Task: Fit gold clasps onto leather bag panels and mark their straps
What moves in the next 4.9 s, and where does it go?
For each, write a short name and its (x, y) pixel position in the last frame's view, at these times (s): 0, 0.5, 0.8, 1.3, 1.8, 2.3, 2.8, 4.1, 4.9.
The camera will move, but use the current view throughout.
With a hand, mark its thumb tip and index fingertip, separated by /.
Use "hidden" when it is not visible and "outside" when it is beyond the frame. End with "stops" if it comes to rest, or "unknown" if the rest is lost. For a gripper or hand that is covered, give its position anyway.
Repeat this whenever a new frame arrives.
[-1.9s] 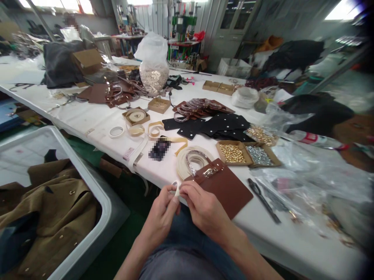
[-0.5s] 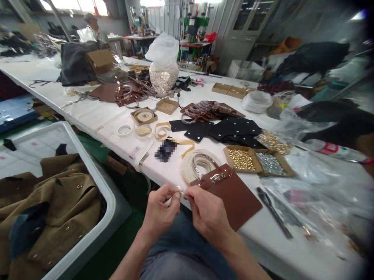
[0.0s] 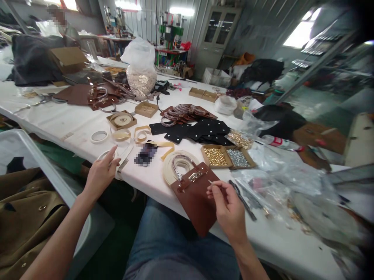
small white tape roll: (107, 159) (112, 146) (119, 148) stops
brown leather bag panel with handle: (198, 194) (221, 200) (227, 200) (225, 200) (224, 200) (221, 199) stops
left hand: (119, 160)/(116, 147) (123, 147)/(122, 141) (132, 152)/(131, 149) (195, 193)/(199, 182) (196, 190)/(200, 179) stops
right hand: (214, 186)/(213, 184) (213, 186)/(205, 183) (212, 185)/(207, 181) (211, 185)/(206, 178) (207, 187)/(201, 178) (205, 188)/(199, 179) (205, 187)/(199, 179) (203, 181)/(199, 173) (201, 177)/(197, 174)

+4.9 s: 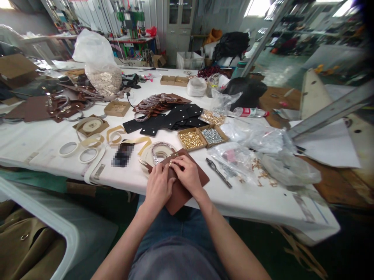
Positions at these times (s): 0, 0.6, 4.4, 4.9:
brown leather bag panel with handle: hidden hidden (169, 92) (172, 103)
right hand: (173, 164)/(170, 161) (172, 162)/(167, 164) (173, 99)/(172, 99) unknown

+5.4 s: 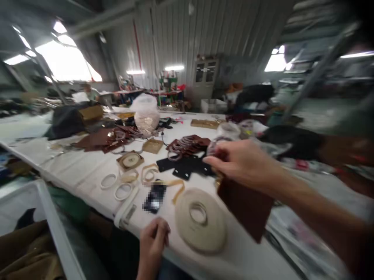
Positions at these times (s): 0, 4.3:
brown leather bag panel with handle: (244, 199) (207, 254)
left hand: (167, 222)/(171, 234) outside
right hand: (208, 159)/(218, 163) outside/(271, 279)

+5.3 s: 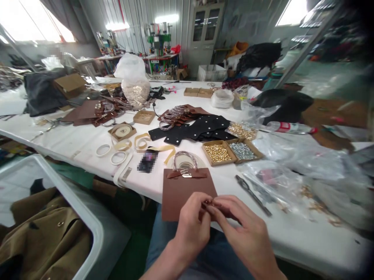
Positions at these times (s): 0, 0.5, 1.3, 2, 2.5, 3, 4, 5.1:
gold clasp: (207, 205) (210, 212) (209, 215) (212, 219) (213, 219) (212, 217) (214, 221) (210, 217)
left hand: (208, 213)/(213, 205) (217, 217)/(216, 211) (216, 221)/(212, 215) (219, 222)/(215, 217) (219, 224)/(217, 219) (217, 221)/(214, 216) (218, 223)/(215, 220) (210, 219)/(211, 216)
right hand: (216, 209)/(213, 208) (233, 224)/(212, 216) (229, 228)/(214, 215) (223, 223)/(215, 216) (223, 224)/(217, 219) (224, 221)/(218, 219) (220, 226)/(217, 226) (217, 222)/(213, 215)

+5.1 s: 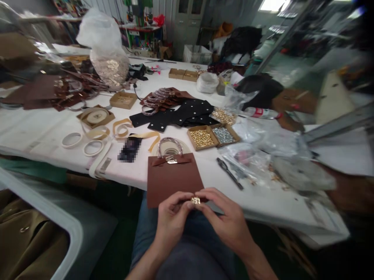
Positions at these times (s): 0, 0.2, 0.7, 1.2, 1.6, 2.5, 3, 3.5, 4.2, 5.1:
gold clasp: (196, 201) (199, 204) (196, 203) (195, 203) (194, 202) (190, 198) (185, 195) (184, 192) hidden hidden
left hand: (195, 202)/(196, 199) (196, 203)/(197, 202) (193, 202)/(197, 201) (192, 203)/(194, 201) (191, 202)/(194, 202) (187, 197)/(189, 197) (181, 193)/(185, 194) (179, 194)/(180, 186) (161, 171)/(158, 158) unknown
right hand: (202, 204)/(198, 198) (203, 206)/(200, 203) (201, 204)/(198, 202) (201, 205)/(196, 202) (198, 206)/(196, 202) (193, 201)/(192, 198) (187, 196)/(186, 195) (188, 192)/(187, 189) (180, 176)/(179, 176) unknown

